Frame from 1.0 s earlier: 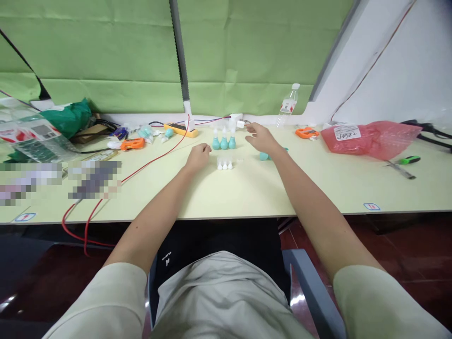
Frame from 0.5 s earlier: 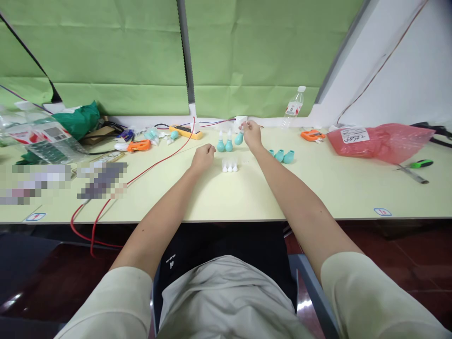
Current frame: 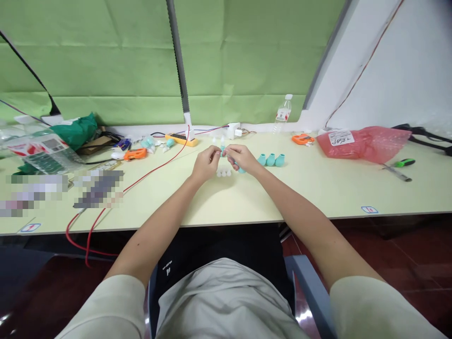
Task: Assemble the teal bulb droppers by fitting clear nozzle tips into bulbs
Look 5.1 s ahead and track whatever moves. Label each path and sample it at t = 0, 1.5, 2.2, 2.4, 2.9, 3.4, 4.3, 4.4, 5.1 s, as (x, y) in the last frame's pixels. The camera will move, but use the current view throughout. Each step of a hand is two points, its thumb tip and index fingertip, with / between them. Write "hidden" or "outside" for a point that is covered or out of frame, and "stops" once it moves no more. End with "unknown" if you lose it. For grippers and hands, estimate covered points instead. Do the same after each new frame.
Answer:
teal rubber bulb: (241, 169) hidden hidden hidden hidden hidden (244, 167) (246, 168) (255, 172)
white nozzle tip: (222, 153) hidden hidden hidden hidden (223, 155) (225, 155) (221, 153) (212, 151)
left hand: (218, 154)/(221, 154) (223, 158)/(223, 160) (224, 158)/(224, 161) (224, 158)/(223, 161) (224, 157)/(223, 160) (223, 157)/(222, 159) (222, 158)/(223, 159) (219, 156)/(219, 156) (211, 152)/(210, 153)
right hand: (224, 151)/(226, 158) (227, 158)/(226, 155) (225, 159)/(229, 158) (225, 158)/(229, 158) (224, 158)/(229, 156) (225, 155)/(226, 156) (232, 154)/(232, 156) (240, 156)/(239, 156) (249, 169)/(246, 169)

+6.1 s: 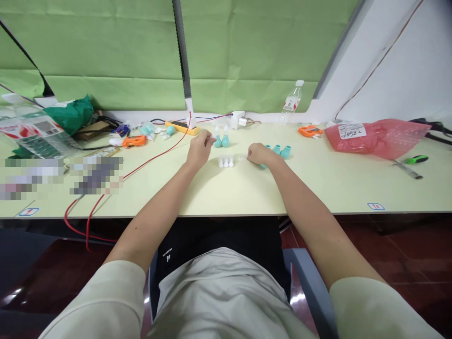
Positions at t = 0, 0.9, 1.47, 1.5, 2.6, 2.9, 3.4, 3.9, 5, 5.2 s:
teal rubber bulb: (263, 166) (263, 166) hidden hidden hidden (252, 155) (235, 162) stops
white nozzle tip: (214, 139) (214, 140) (211, 145) (212, 146) (217, 162) (221, 163) stops
clear nozzle connector: hidden hidden hidden hidden hidden (247, 140) (231, 148) stops
left hand: (213, 140)/(212, 141) (212, 140)/(211, 141) (210, 148)/(212, 146) (209, 150)/(212, 149) (213, 169)/(216, 165) (210, 156)/(210, 151) (229, 151)/(228, 149) stops
right hand: (250, 160)/(249, 159) (248, 158)/(249, 159) (250, 151)/(248, 152) (250, 151)/(248, 152) (246, 152)/(245, 151) (245, 145)/(244, 135) (231, 158)/(228, 141) (229, 160)/(226, 145) stops

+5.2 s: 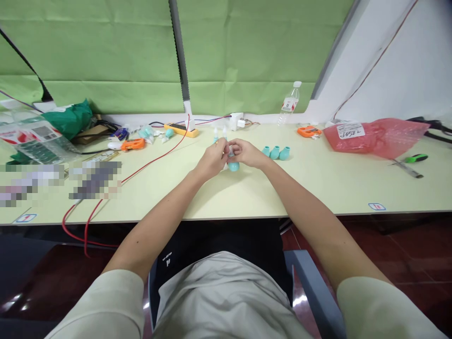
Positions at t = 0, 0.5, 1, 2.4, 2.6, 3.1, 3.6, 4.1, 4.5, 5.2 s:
teal rubber bulb: (233, 165) (235, 164) (239, 159) (237, 158) (238, 158) (237, 158) (236, 159) stops
left hand: (225, 155)/(226, 153) (225, 153)/(226, 151) (227, 149)/(226, 148) (231, 146)/(225, 146) (230, 146)/(227, 146) (226, 149)/(226, 149) (224, 151)/(226, 152) (228, 143)/(226, 147) (228, 146)/(227, 147) (226, 149)/(219, 152)
right hand: (227, 162)/(226, 148) (228, 161)/(226, 145) (231, 151)/(229, 145) (232, 151)/(229, 145) (232, 150)/(227, 145) (227, 155)/(228, 146) (226, 156)/(227, 146) (228, 151)/(228, 141) stops

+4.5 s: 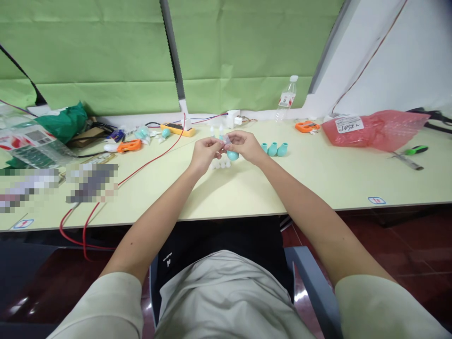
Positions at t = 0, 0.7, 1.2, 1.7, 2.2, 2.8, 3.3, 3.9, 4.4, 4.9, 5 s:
teal rubber bulb: (232, 154) (230, 155) (231, 154) (231, 154) (231, 154) (231, 154) (232, 154) (235, 150) (245, 158) (267, 159) hidden
left hand: (224, 144)/(223, 146) (222, 147)/(215, 151) (223, 147)/(214, 152) (224, 147)/(214, 152) (224, 148)/(214, 152) (225, 143)/(220, 149) (225, 145)/(223, 149) (222, 145)/(219, 149) (224, 150)/(226, 150) (206, 141)/(207, 142) (199, 140)/(200, 140)
right hand: (224, 150)/(225, 140) (222, 150)/(222, 140) (221, 148)/(224, 141) (224, 146)/(223, 142) (224, 146)/(222, 142) (222, 146)/(222, 141) (222, 146)/(224, 140) (228, 140)/(228, 135) (225, 147)/(229, 150) (247, 158)/(250, 157) (248, 160)/(250, 159)

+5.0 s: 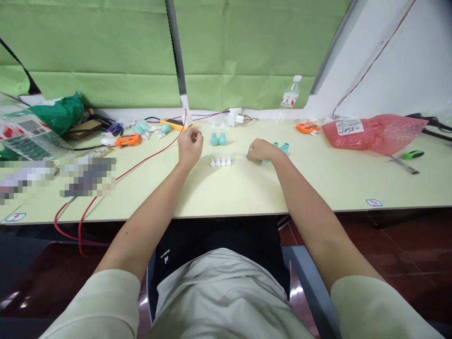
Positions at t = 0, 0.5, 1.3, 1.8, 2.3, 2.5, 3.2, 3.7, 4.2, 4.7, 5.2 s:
teal rubber bulb: hidden hidden hidden hidden hidden (252, 157) (233, 158) (239, 145) stops
clear nozzle connector: hidden hidden (251, 150) (250, 149) (251, 148) (246, 147) (223, 141) (207, 137) (211, 156) stops
left hand: (201, 136)/(202, 137) (196, 137)/(198, 139) (197, 139)/(199, 140) (198, 140)/(200, 141) (201, 140)/(203, 141) (219, 141)/(219, 141) (228, 143)/(223, 150) (209, 134)/(203, 138) (215, 154)/(208, 156) (214, 152)/(208, 155) (213, 152)/(212, 154)
right hand: (249, 159)/(251, 158) (253, 161)/(251, 160) (249, 158)/(249, 156) (248, 157)/(247, 156) (248, 157)/(247, 153) (243, 157)/(239, 141) (227, 157)/(228, 162) (232, 142)/(232, 144) (232, 142)/(237, 145) stops

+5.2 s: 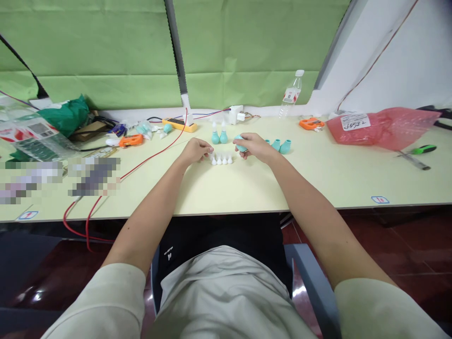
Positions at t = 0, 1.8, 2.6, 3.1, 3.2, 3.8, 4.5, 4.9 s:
teal rubber bulb: (242, 145) (284, 120) (289, 153) stops
teal bulb dropper with nozzle: (224, 137) (224, 137) (224, 137) (224, 137) (224, 137) (225, 131) (242, 144) (240, 148)
left hand: (214, 150)/(212, 152) (207, 142)/(207, 153) (207, 143)/(207, 153) (206, 142)/(206, 151) (203, 136)/(205, 141) (224, 117)/(229, 119) (225, 129)/(223, 134) (225, 132)/(220, 145)
right hand: (232, 142)/(237, 145) (281, 117)/(281, 118) (288, 155)/(292, 150) (295, 132)/(301, 136) (299, 121)/(301, 129) (234, 144)/(241, 150) (236, 142)/(238, 146) (238, 150)/(237, 149)

